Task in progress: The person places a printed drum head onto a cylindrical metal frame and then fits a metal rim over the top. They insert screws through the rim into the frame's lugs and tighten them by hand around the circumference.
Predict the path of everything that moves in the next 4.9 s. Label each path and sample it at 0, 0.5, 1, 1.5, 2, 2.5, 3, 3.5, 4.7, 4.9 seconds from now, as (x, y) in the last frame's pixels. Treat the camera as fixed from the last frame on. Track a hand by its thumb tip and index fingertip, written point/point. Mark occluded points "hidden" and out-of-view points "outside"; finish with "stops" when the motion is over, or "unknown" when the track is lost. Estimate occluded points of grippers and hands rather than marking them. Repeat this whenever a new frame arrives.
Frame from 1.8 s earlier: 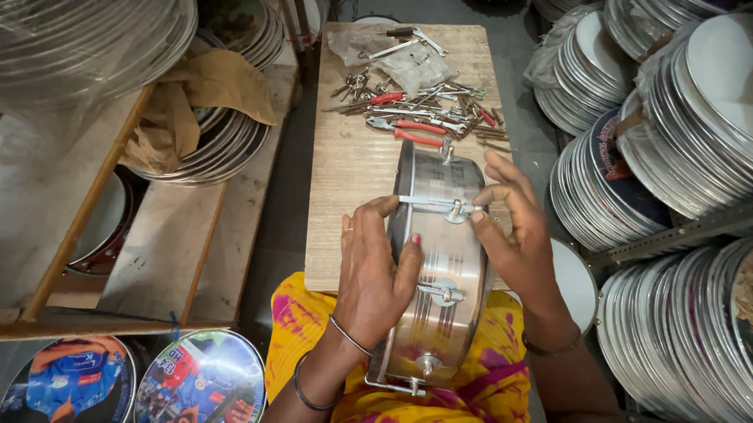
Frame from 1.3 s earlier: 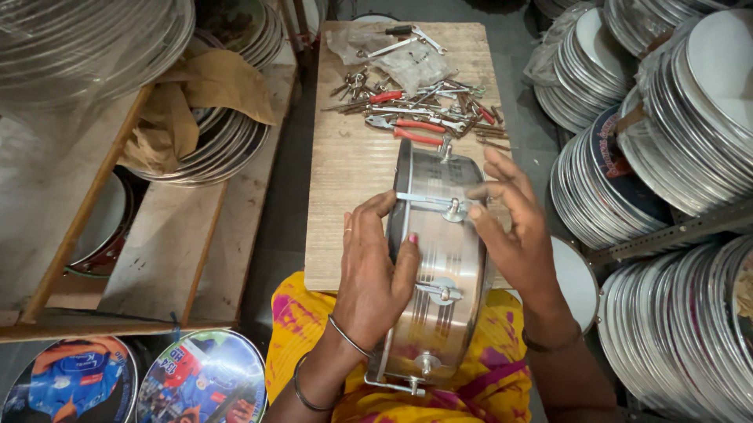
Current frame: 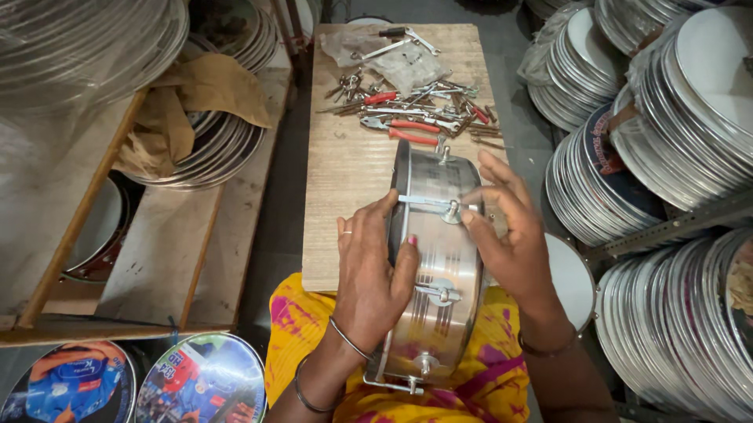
steel drum with black rim: (433, 263) (431, 262) (425, 266) (395, 270) (419, 222) (418, 206) (403, 224) (400, 217) (406, 222) (405, 221)
small metal nut: (461, 209) (457, 208) (388, 294) stops
left hand: (410, 243)/(391, 193) (408, 239)/(387, 190) (395, 248)/(378, 198) (359, 273)/(356, 248) (372, 306)/(356, 259) (383, 290)/(366, 248) (351, 207)/(312, 159) (338, 193)/(336, 166) (352, 193)/(352, 163) (352, 195)/(353, 164)
right hand: (468, 217)/(465, 206) (467, 216)/(465, 202) (494, 181)/(481, 175) (451, 240)/(427, 241) (476, 168)/(453, 168) (473, 140)/(449, 145) (466, 144)/(441, 146) (488, 178)/(485, 176) (465, 217)/(461, 210) (462, 214)/(463, 211)

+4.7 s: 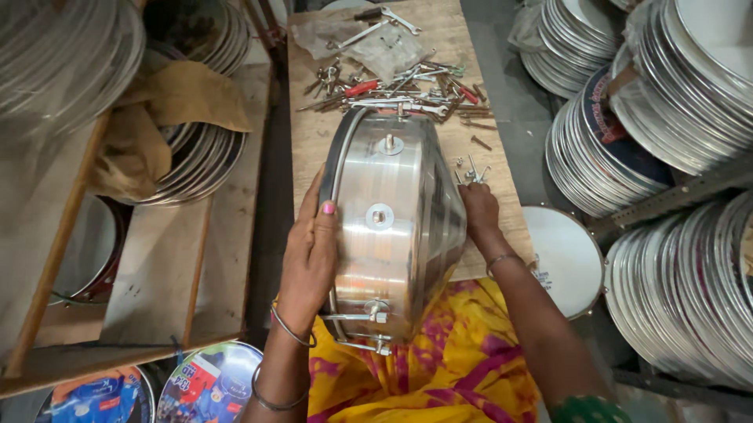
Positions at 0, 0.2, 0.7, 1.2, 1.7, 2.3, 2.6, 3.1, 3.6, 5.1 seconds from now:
steel drum with black rim: (392, 227) (391, 227) (386, 228) (377, 229) (379, 230) (381, 237) (380, 234) (383, 230) (388, 227) (382, 221)
metal hook bolt: hidden hidden (501, 144) (381, 178) (385, 165) (338, 189) (336, 195) (335, 193) (365, 203) (369, 208)
left hand: (329, 204)/(327, 168) (329, 206)/(327, 169) (326, 202)/(320, 161) (326, 201)/(315, 161) (327, 198)/(312, 156) (348, 199)/(326, 160) (348, 201)/(342, 174) (358, 199)/(314, 158) (357, 213)/(329, 175) (340, 216)/(318, 177)
right hand: (460, 199)/(456, 192) (457, 196)/(458, 192) (495, 146)/(505, 132) (403, 188)/(377, 156) (403, 173)/(369, 149) (307, 177)/(280, 152) (318, 195)/(285, 168) (351, 201)/(309, 189) (401, 166)/(372, 120) (429, 213)/(425, 200)

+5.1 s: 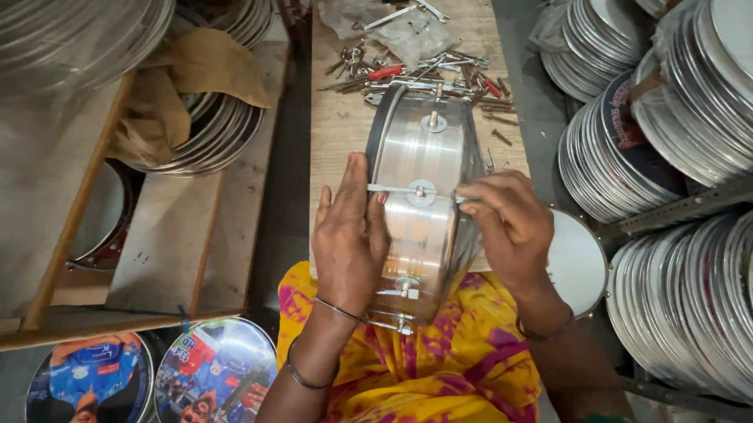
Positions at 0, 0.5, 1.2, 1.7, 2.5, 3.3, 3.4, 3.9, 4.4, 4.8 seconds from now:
small metal nut: (459, 197) (442, 190) (438, 186) (443, 185) (442, 176) (444, 185) (445, 186) (440, 182) stops
left hand: (376, 197)/(357, 156) (377, 198)/(356, 156) (377, 195)/(357, 154) (377, 191)/(355, 150) (378, 185)/(356, 143) (379, 193)/(346, 143) (381, 192)/(344, 142) stops
right hand: (467, 199)/(464, 186) (441, 198)/(445, 185) (441, 185)/(442, 180) (442, 194)/(447, 179) (441, 185)/(448, 172) (441, 189)/(446, 180) (438, 195)/(444, 178) (440, 190)/(444, 176) stops

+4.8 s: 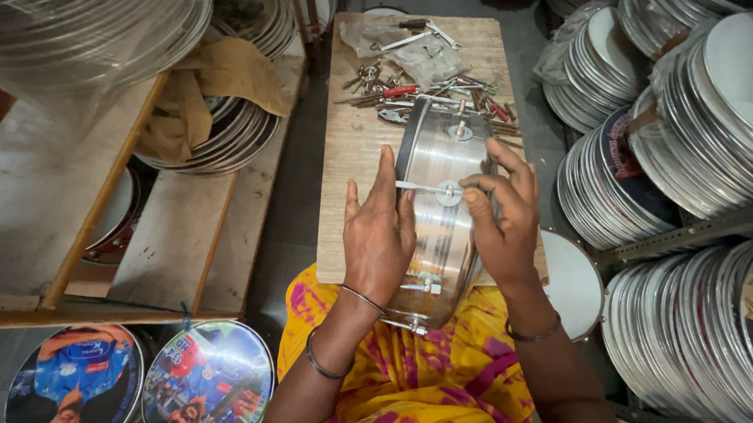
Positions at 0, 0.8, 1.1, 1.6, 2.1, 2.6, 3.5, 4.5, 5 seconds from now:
right hand: (464, 197)/(467, 187) (463, 202)/(474, 186) (467, 203)/(474, 185) (467, 193)/(470, 183) (470, 202)/(469, 187) (467, 203)/(469, 186) (474, 179)/(483, 158) (465, 178)/(512, 122) (463, 200)/(509, 156)

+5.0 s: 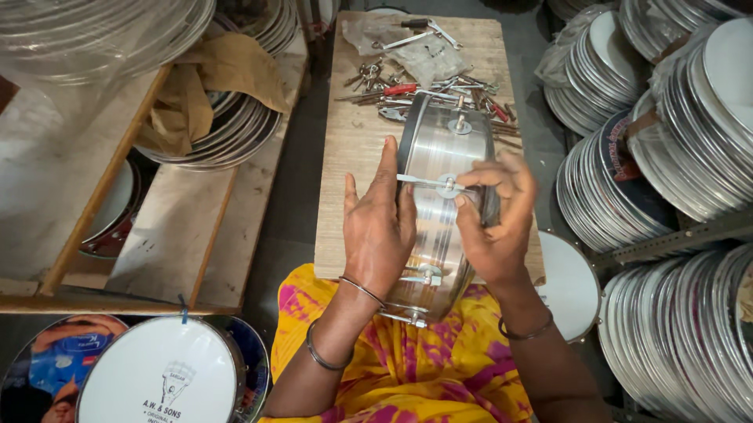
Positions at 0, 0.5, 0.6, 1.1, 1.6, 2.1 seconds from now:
left hand: (408, 191)/(386, 137) (405, 192)/(381, 141) (407, 191)/(383, 139) (408, 191)/(375, 142) (409, 192)/(390, 153) (409, 191)/(394, 153)
right hand: (461, 199)/(507, 155) (465, 190)/(496, 142) (465, 195)/(514, 132) (460, 190)/(506, 141) (458, 190)/(511, 138) (453, 192)/(496, 149)

